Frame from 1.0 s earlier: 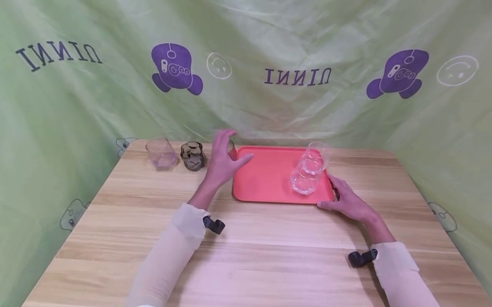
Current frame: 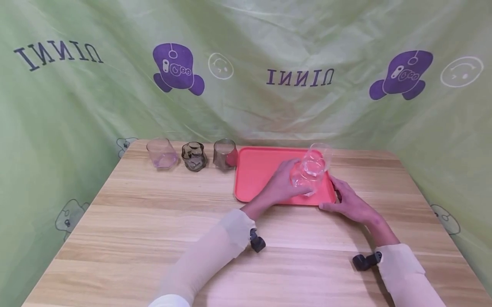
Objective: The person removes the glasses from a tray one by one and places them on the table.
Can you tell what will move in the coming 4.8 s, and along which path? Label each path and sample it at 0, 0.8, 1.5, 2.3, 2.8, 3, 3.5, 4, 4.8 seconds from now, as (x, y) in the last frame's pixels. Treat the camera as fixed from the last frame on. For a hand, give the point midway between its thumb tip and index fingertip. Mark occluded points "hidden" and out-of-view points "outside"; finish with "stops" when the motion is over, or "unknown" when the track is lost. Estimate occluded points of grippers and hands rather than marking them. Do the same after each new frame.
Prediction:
clear faceted glass with gold rim: (307, 177) (309, 176) (306, 177) (272, 169) (247, 172) (236, 172) (208, 178) (190, 179) (167, 176)
left hand: (307, 174) (312, 175) (308, 177) (277, 169) (250, 170) (240, 171) (211, 176) (191, 176) (166, 171)

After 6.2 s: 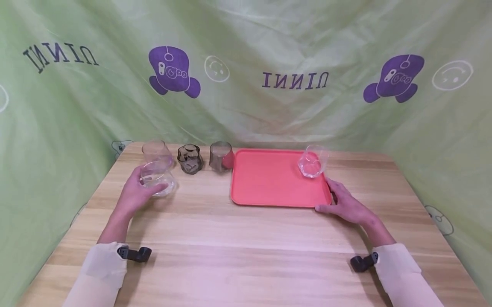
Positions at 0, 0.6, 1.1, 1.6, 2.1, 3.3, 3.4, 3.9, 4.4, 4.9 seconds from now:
left hand: (156, 175) (153, 172) (149, 166) (175, 162) (231, 170) (305, 164) (308, 163) (315, 159) stops

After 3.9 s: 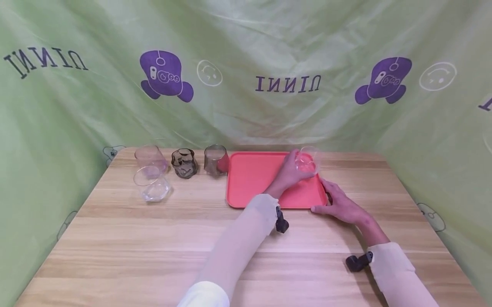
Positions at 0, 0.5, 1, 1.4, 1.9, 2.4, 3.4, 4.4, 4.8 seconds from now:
clear faceted glass: (307, 162) (308, 162) (307, 163) (307, 163) (306, 163) (297, 163) (261, 167) (218, 176) (211, 178)
left hand: (309, 161) (309, 162) (310, 162) (309, 163) (307, 163) (300, 162) (263, 169) (219, 177) (210, 179)

